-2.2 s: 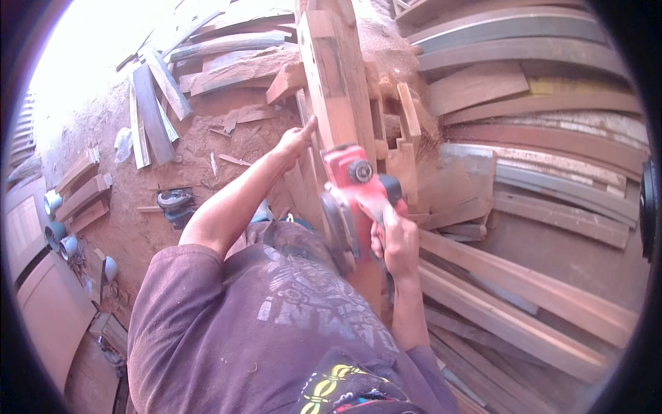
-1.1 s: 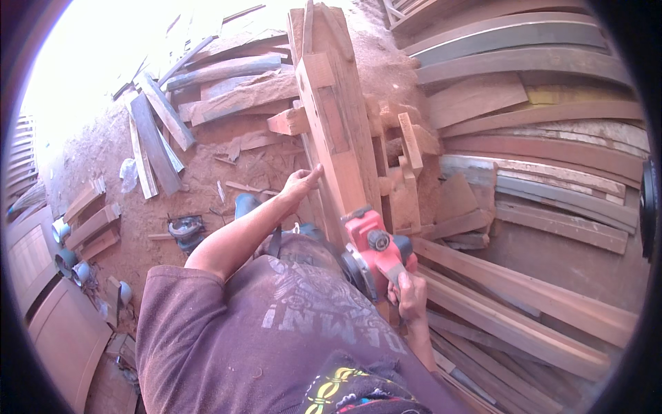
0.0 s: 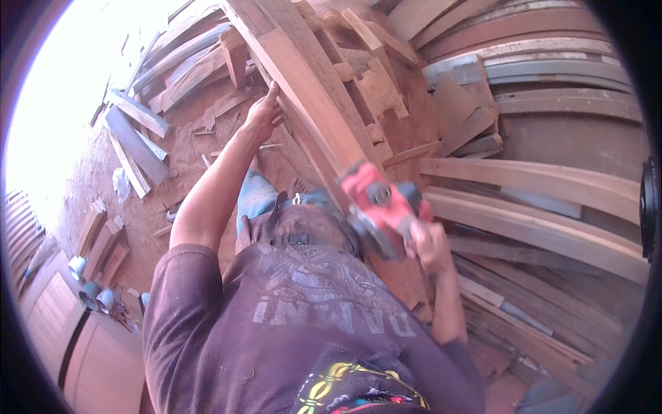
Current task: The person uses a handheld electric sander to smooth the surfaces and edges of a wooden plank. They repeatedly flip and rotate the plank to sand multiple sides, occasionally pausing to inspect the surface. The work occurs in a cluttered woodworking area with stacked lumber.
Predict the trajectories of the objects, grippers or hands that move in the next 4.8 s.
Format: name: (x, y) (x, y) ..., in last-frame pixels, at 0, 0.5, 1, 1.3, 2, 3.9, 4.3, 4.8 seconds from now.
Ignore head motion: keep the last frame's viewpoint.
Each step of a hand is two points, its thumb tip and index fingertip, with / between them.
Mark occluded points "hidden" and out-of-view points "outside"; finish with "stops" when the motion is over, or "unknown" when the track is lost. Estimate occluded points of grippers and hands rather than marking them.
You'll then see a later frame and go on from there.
red electric hand planer: (384, 210) (361, 173) (270, 39) outside (387, 177) (389, 236) stops
long squared wooden plank: (305, 93) (306, 80) (325, 98) (322, 89) (302, 73) (339, 53) (347, 47) (321, 110)
left hand: (275, 82)/(281, 95) (284, 86)/(287, 99) (299, 100)/(301, 112) (302, 100)/(303, 116) (286, 104)/(276, 101) (444, 169)/(327, 77) (431, 158)/(316, 79) (379, 210)/(338, 145)
right hand: (413, 224)/(411, 247) (397, 177)/(390, 206) (296, 7)/(301, 43) outside (429, 173)/(403, 187) (401, 230)/(391, 240) stops

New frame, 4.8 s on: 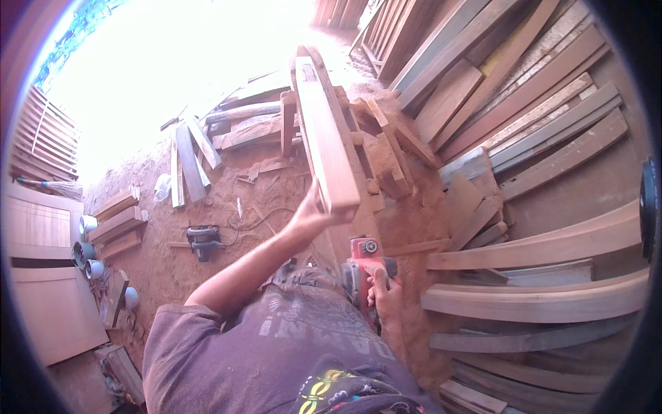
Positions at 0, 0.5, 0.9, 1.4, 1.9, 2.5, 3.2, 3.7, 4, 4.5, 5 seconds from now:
red electric hand planer: (366, 271) (376, 278) (365, 255) (325, 147) (346, 223) (353, 241) (356, 237) (326, 151) (306, 94) (297, 72) (299, 55)
long squared wooden plank: (323, 135) (322, 141) (329, 152) (339, 178) (336, 156) (337, 156) (337, 161) (323, 130) (333, 158) (333, 150) (333, 148)
left hand: (351, 215)/(332, 168) (350, 236)/(321, 200) (339, 236)/(314, 206) (345, 243)/(326, 212) (346, 248)/(325, 217) (345, 245)/(325, 216) (345, 245)/(323, 215) (326, 202)/(317, 169) (343, 186)/(318, 164) (342, 184)/(318, 167) (338, 188)/(317, 169)
right hand: (379, 269)/(369, 283) (386, 277)/(376, 290) (382, 267)/(374, 283) (340, 124)/(333, 145) (368, 221)/(365, 244) (374, 243)/(372, 268) (377, 241)/(373, 263) (347, 142)/(344, 165) (321, 73)/(317, 93) (310, 52)/(307, 69) (306, 35)/(302, 49)

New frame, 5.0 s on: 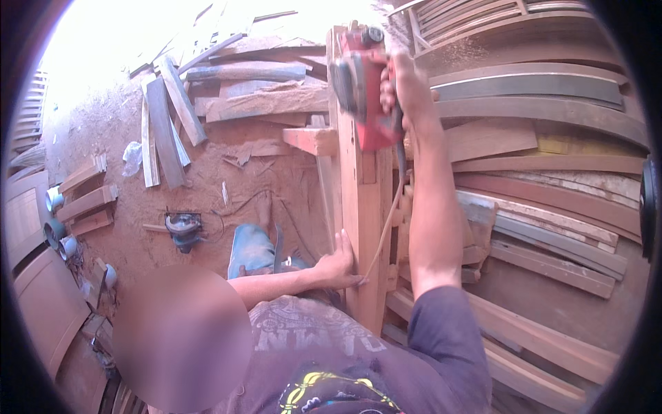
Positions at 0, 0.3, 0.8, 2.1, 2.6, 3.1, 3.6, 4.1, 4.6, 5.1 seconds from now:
red electric hand planer: (366, 85) (366, 184) (365, 129) (372, 347) (369, 341) (367, 338) (368, 338) (368, 335) stops
long squared wooden plank: (363, 212) (366, 209) (362, 222) (349, 217) (367, 245) (331, 213) (338, 212) (416, 270) (434, 275) (431, 285)
left hand: (363, 280)/(338, 231) (365, 283)/(343, 233) (347, 263)/(327, 220) (344, 306)/(328, 262) (366, 324)/(351, 277) (319, 309)/(307, 267) (329, 311)/(309, 267) (418, 347)/(391, 281) (440, 342)/(408, 278) (435, 351)/(403, 280)
right hand: (394, 57)/(372, 69) (402, 179)/(378, 189) (393, 95)/(383, 117) (382, 351)/(372, 351) (379, 344)/(368, 344) (378, 342)/(367, 344) (377, 343)/(368, 345) (377, 341)/(367, 342) (374, 337)/(365, 338) (372, 337)/(363, 338)

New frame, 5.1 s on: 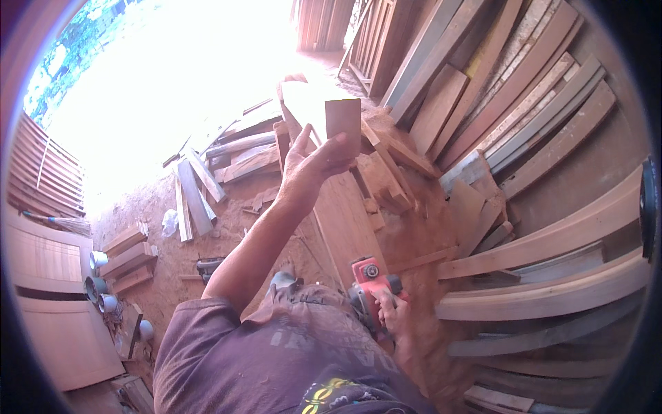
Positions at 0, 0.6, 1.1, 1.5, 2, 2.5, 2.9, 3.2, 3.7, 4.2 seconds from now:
red electric hand planer: (373, 292) (378, 293) (377, 290) (372, 271) (317, 228) (286, 179) (259, 107) (249, 78) (249, 61) (260, 59)
long squared wooden plank: (319, 111) (318, 112) (319, 132) (324, 177) (329, 185) (323, 174) (320, 165) (327, 179) (327, 173) (325, 169)
left hand: (343, 138)/(311, 129) (333, 138)/(330, 124) (352, 194)/(324, 164) (346, 258)/(319, 223) (344, 262)/(327, 229) (340, 262)/(334, 232) (324, 227)/(324, 211) (329, 196)/(315, 175) (331, 202)/(314, 180) (329, 195)/(312, 176)
right hand: (383, 293)/(377, 305) (381, 294)/(375, 305) (385, 296)/(377, 307) (404, 297)/(389, 307) (367, 257)/(362, 277) (349, 212)/(345, 233) (325, 143)/(323, 163) (309, 106)/(308, 124) (297, 75)/(295, 92) (307, 57)/(303, 78)

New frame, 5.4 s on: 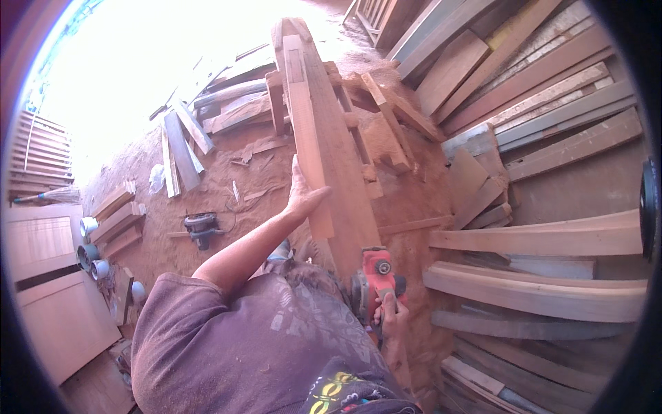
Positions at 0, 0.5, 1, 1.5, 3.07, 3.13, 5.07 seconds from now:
red electric hand planer: (379, 287) (346, 301) stops
long squared wooden plank: (305, 129) (310, 125) (321, 64) (315, 63) (305, 73) (305, 76) (319, 146)
left hand: (331, 186)/(295, 155) (326, 201)/(329, 196) (302, 108)/(307, 92) (289, 102)/(302, 87) (267, 121)/(292, 102) (266, 123)/(290, 104) (354, 259)/(362, 258)
right hand: (389, 293)/(378, 301) (346, 252)/(369, 227) (316, 107)/(351, 71) (297, 98)/(337, 66) (278, 124)/(330, 74) (280, 127)/(332, 78) (360, 278)/(383, 262)

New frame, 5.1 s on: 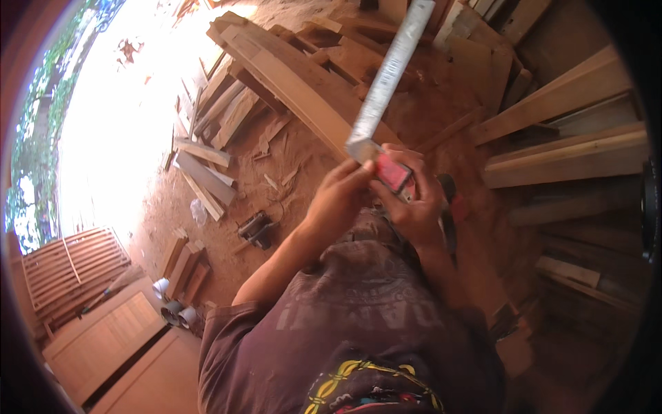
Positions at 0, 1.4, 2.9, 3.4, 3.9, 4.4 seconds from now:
red electric hand planer: (449, 205) (425, 193) (379, 153) (378, 155) (357, 132) (334, 103)
metal try square: (381, 95) (365, 125) (289, 52) (295, 53) (245, 26) (257, 22)
left hand: (368, 164)/(381, 162) (340, 161)/(339, 154) (274, 84)/(271, 78) (277, 83)/(275, 76) (237, 50)/(235, 48) (241, 51)/(239, 46)
right hand: (383, 180)/(396, 152) (437, 198)/(428, 211) (387, 140)/(385, 160) (387, 154)/(389, 175) (361, 124)/(363, 145) (329, 89)/(335, 110)

